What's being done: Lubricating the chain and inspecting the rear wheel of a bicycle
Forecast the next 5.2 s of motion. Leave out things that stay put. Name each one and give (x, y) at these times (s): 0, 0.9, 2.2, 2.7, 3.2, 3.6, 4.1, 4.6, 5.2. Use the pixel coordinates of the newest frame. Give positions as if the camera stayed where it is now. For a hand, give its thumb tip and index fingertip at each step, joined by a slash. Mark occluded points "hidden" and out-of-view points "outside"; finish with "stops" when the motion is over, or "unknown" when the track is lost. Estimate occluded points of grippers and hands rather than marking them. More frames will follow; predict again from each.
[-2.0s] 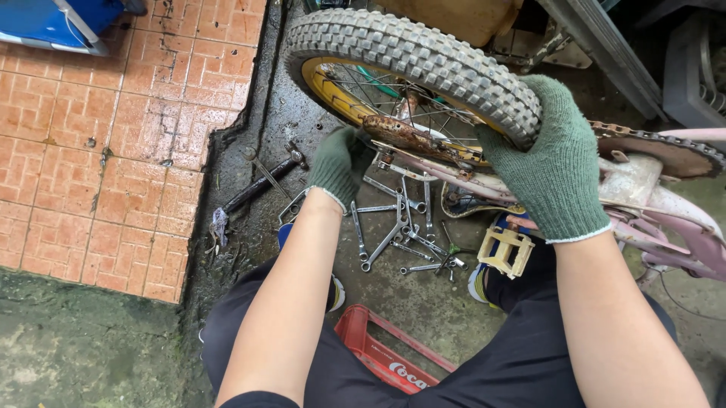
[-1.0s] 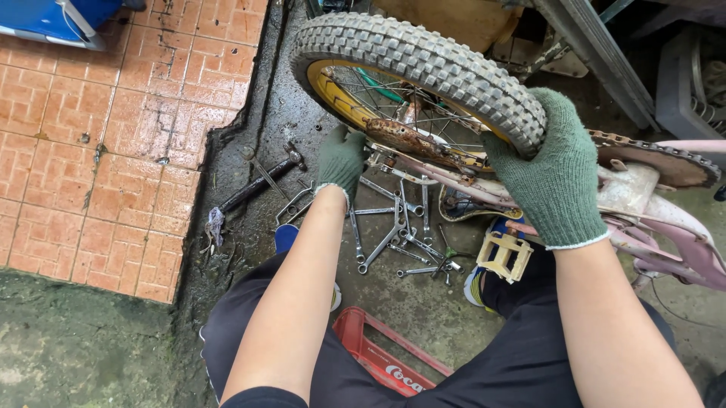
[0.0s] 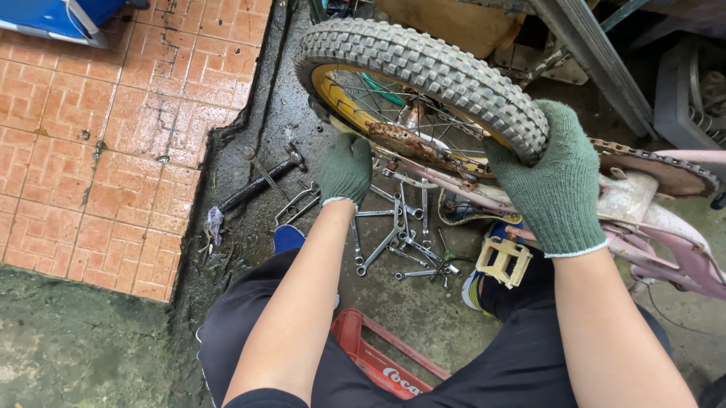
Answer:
left hand: (360, 140)/(365, 149) (371, 176)/(369, 158) (399, 169)/(378, 178) (399, 174)/(373, 178) (383, 172)/(374, 168) (393, 170)/(376, 185) (395, 171)/(373, 179) (369, 160)/(335, 121) (376, 171)/(354, 143)
right hand: (492, 138)/(528, 108) (554, 121)/(563, 87) (564, 111)/(567, 88) (574, 111)/(573, 88) (544, 122)/(537, 94) (544, 122)/(535, 94) (537, 127)/(546, 96) (562, 129)/(583, 96) (701, 164)/(632, 166)

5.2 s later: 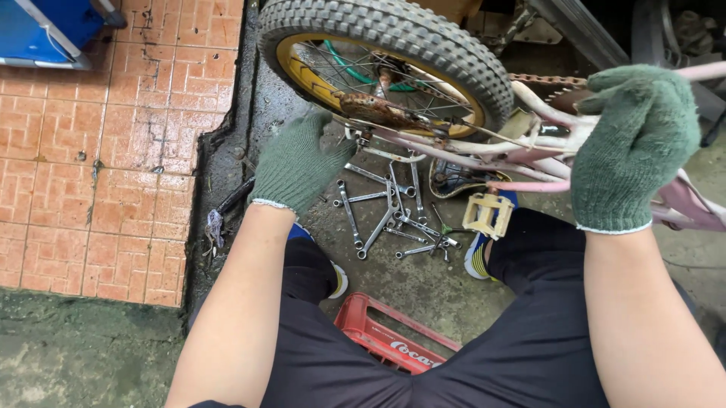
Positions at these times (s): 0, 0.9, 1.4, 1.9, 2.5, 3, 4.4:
left hand: (355, 144)/(333, 122) (427, 268)/(415, 250) (522, 321)/(510, 293) (595, 249)/(576, 190) (606, 247)/(570, 184) outside outside
right hand: (648, 80)/(592, 99) (564, 290)/(561, 279) (695, 300)/(671, 283) (706, 298)/(707, 280) (718, 311)/(719, 294) outside outside

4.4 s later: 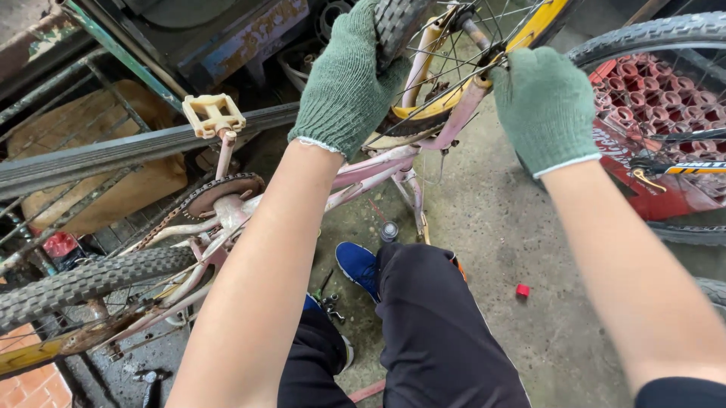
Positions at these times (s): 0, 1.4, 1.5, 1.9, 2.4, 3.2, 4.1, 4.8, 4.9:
bicycle rear wheel with yellow rim and knobby tire: (88, 304) (88, 304) (88, 304) (88, 304) (88, 304) (88, 304) (88, 304) (71, 307) (70, 306)
left hand: (404, 59)/(376, 2) (350, 134)/(320, 80) (350, 133)/(322, 80) (387, 90)/(355, 32) (383, 82)/(361, 33) (245, 267)/(215, 245) (105, 363)/(82, 370) (86, 347)/(115, 352) (62, 344)/(61, 361)
right hand: (495, 65)/(518, 72) (474, 143)/(481, 125) (470, 143)/(475, 127) (422, 70)/(427, 35) (416, 104)/(422, 66) (360, 238)/(352, 224) (129, 339)/(79, 325) (91, 305)/(74, 262) (84, 300)/(72, 265)

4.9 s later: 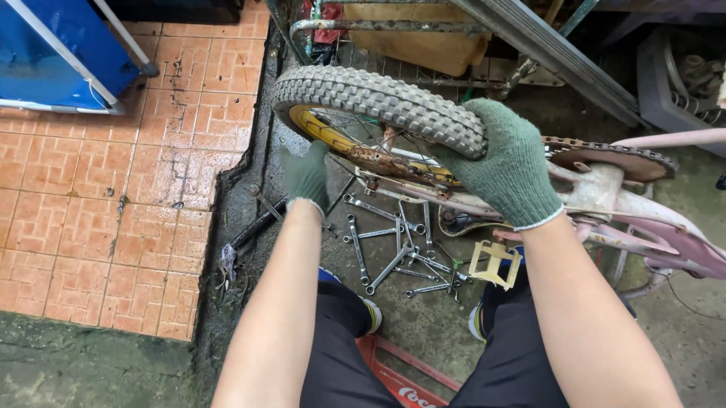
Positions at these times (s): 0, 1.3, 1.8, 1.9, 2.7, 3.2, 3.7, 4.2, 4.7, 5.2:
left hand: (325, 138)/(299, 142) (308, 129)/(283, 103) (334, 167)/(291, 136) (345, 181)/(338, 151) (382, 184)/(344, 144) (382, 183)/(346, 143) (381, 185)/(346, 143) (381, 187)/(347, 144) stops
right hand: (425, 146)/(452, 109) (442, 168)/(459, 102) (456, 173)/(474, 121) (435, 157)/(462, 113) (432, 150)/(457, 106) (407, 140)/(436, 98) (426, 148)/(444, 100) (434, 152)/(456, 102) stops

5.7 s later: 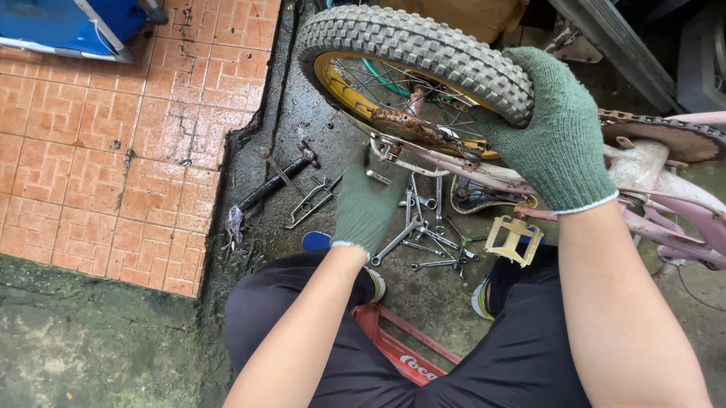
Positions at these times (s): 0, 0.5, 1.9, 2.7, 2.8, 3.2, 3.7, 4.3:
bicycle rear wheel with yellow rim and knobby tire: (415, 88) (418, 83) (413, 85) (426, 91) (430, 86) (427, 85) (427, 91) (417, 95)
left hand: (407, 162)/(379, 143) (405, 146)/(373, 118) (315, 78)/(261, 34) (344, 70)/(352, 29) (354, 65)/(361, 25) (343, 65)/(350, 27) (354, 72)/(365, 11) (393, 174)/(380, 151)
right hand: (476, 113)/(508, 57) (485, 130)/(521, 59) (533, 96)/(504, 28) (520, 105)/(516, 115) (515, 103)/(511, 113) (502, 82)/(500, 89) (505, 55)/(505, 62) (520, 121)/(545, 81)

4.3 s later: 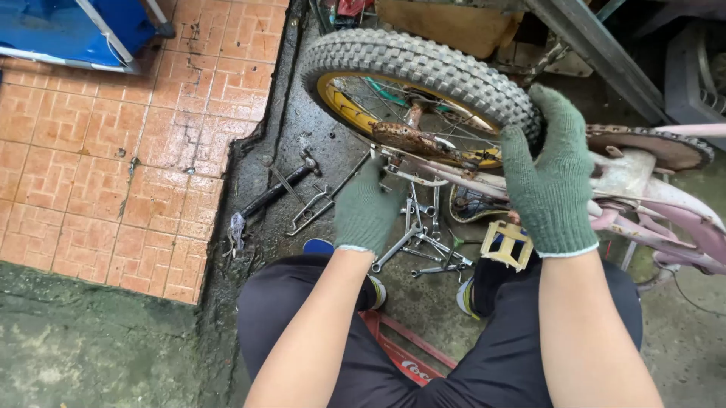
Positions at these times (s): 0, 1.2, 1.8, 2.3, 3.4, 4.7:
left hand: (395, 181)/(383, 159) (406, 167)/(391, 182) (405, 167)/(391, 177) (403, 169)/(386, 183) (409, 167)/(387, 186) (314, 231)/(292, 202)
right hand: (518, 129)/(540, 91) (495, 130)/(524, 81) (490, 133)/(523, 82) (486, 131)/(521, 84) (489, 127)/(520, 87) (415, 270)/(426, 268)

